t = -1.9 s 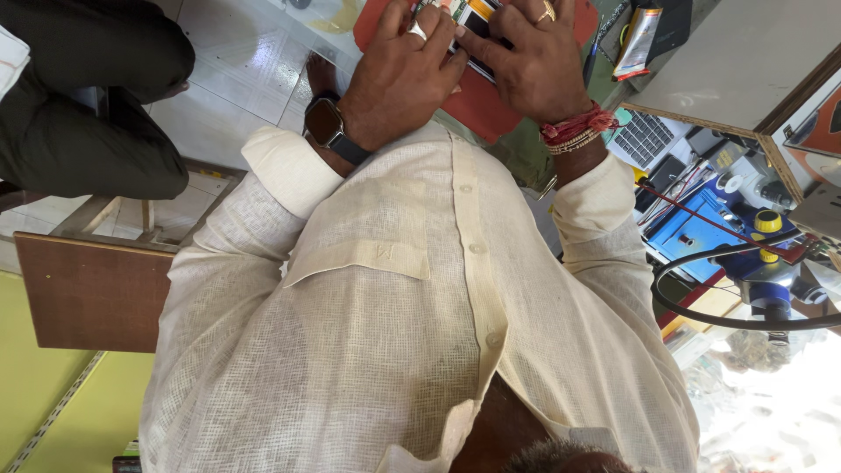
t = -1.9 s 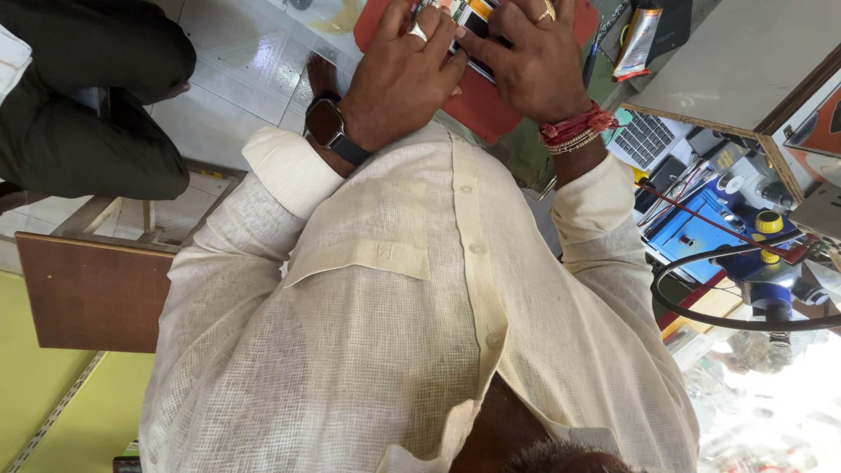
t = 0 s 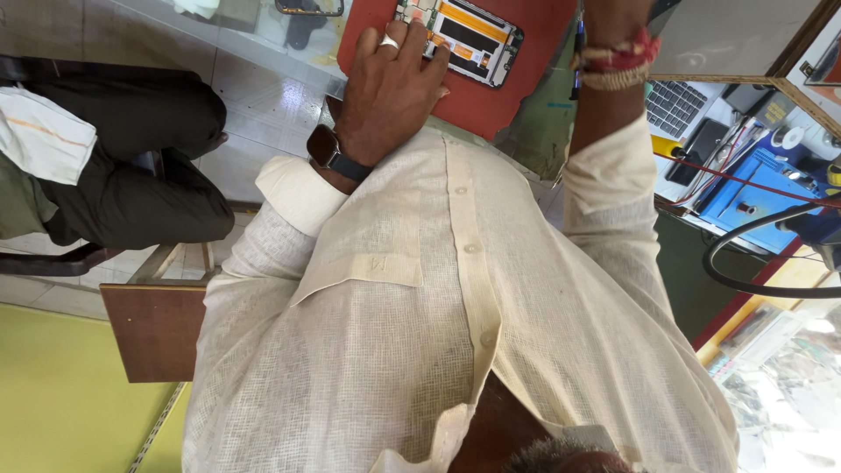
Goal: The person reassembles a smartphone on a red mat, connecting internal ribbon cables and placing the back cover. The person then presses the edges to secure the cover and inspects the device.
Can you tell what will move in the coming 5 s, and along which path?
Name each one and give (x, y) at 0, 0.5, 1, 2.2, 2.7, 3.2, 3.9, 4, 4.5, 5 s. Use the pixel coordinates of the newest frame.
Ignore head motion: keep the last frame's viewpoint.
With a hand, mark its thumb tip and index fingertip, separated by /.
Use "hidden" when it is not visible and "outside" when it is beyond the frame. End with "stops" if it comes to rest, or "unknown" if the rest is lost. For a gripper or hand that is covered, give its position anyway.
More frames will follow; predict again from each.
white phone battery: hidden (568, 36) (485, 81) (516, 88) (541, 52) (537, 34) (531, 9) (532, 10) (538, 16) (538, 16)

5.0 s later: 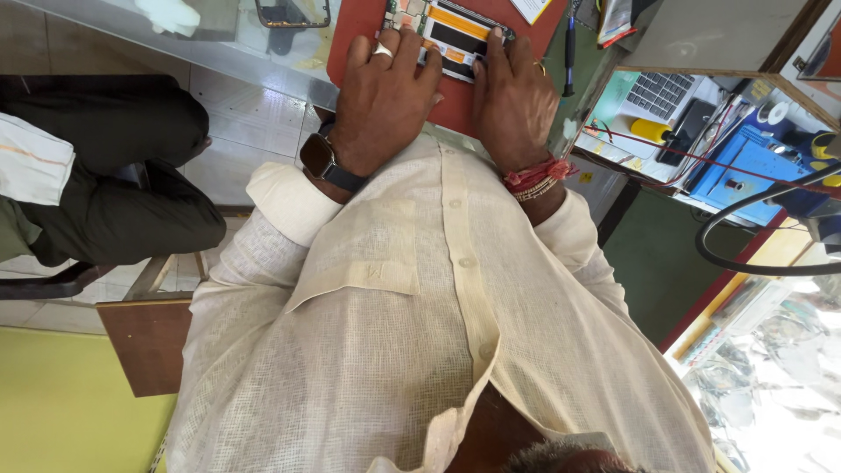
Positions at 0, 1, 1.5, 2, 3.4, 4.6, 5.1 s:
white phone battery: (531, 9) (531, 9) (500, 28) (474, 44) (460, 40) (439, 31) (445, 31)
opened smartphone: (448, 35) (449, 39) (450, 43) (440, 39) (438, 38) (421, 29) (425, 29)
left hand: (439, 94)/(432, 47) (437, 99)/(434, 52) (432, 91)/(419, 38) (427, 88)/(413, 40) (421, 78)/(421, 49) (422, 69)/(409, 51) (417, 71)/(406, 55)
right hand: (478, 63)/(496, 29) (552, 39)/(566, 27) unknown

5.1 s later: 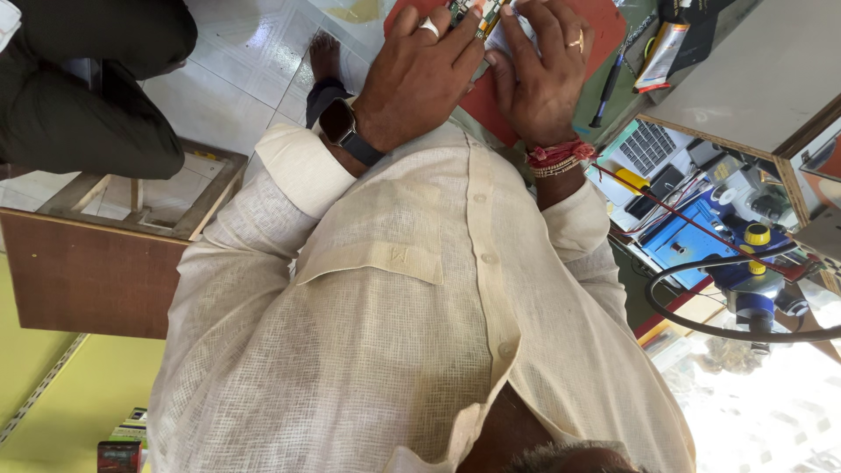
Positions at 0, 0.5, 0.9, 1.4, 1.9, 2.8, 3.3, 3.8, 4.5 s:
left hand: (469, 63)/(462, 43) (471, 60)/(465, 40) (470, 59)/(462, 43) (471, 64)/(463, 43) (475, 63)/(465, 47) (468, 64)/(475, 48) stops

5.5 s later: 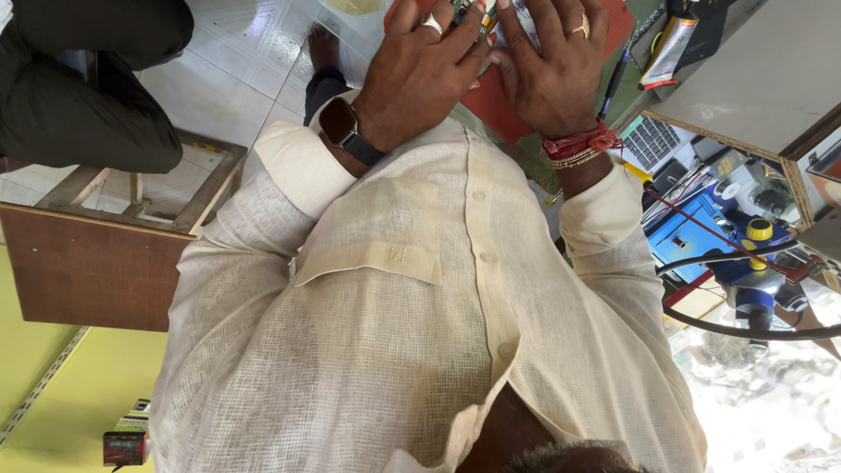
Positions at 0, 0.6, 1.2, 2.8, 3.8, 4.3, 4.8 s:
white phone battery: (518, 22) (518, 19) (513, 29) (494, 5) hidden hidden (513, 18)
opened smartphone: (491, 17) (494, 12) (496, 20) outside (319, 1) outside (493, 2)
left hand: (477, 58)/(477, 37) (473, 61)/(475, 37) (478, 91)/(498, 43) (472, 89)/outside (377, 49)/(369, 27) (469, 54)/(470, 14) (484, 80)/outside
right hand: (499, 52)/(506, 4) (494, 62)/(510, 1) (483, 67)/(507, 9) (505, 52)/(508, 16) outside unknown

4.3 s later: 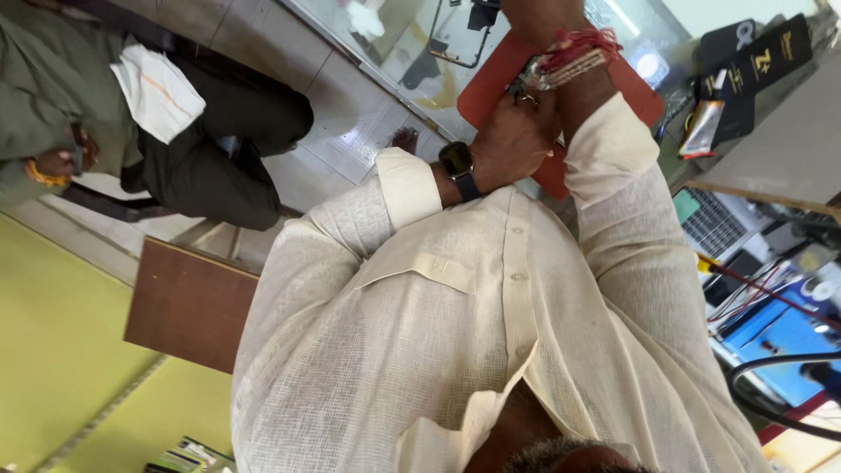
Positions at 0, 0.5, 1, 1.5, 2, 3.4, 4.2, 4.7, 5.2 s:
black motherboard cover: (418, 11) (505, 27) (613, 48) (634, 58) (709, 155) hidden (562, 88) stops
opened smartphone: (535, 76) (567, 105) (560, 96) (569, 95) (567, 109) stops
left hand: (545, 139)/(549, 111) (554, 159)/(569, 89) (554, 157)/(569, 81) (559, 159)/(581, 85) (561, 159)/(577, 90) (500, 136)/(496, 96) (514, 150)/(508, 125) (521, 152)/(520, 120) (531, 147)/(533, 116)

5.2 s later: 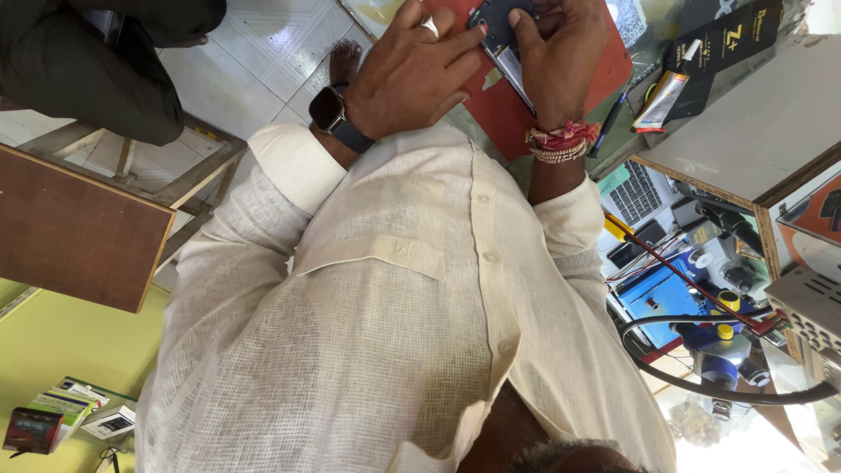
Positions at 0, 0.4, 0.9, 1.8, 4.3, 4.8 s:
black motherboard cover: (498, 21) (498, 20) (504, 8) outside (473, 29) (577, 20)
opened smartphone: (510, 55) (510, 57) (512, 49) (493, 25) (500, 59) (500, 59)
left hand: (464, 97)/(466, 59) (470, 77)/(479, 53) (481, 72)/(491, 48) (470, 90)/(471, 24) unknown
right hand: (514, 12)/(532, 4) (512, 11)/outside (512, 6)/outside (515, 22)/outside (497, 32)/(508, 39) (626, 9)/(656, 21)

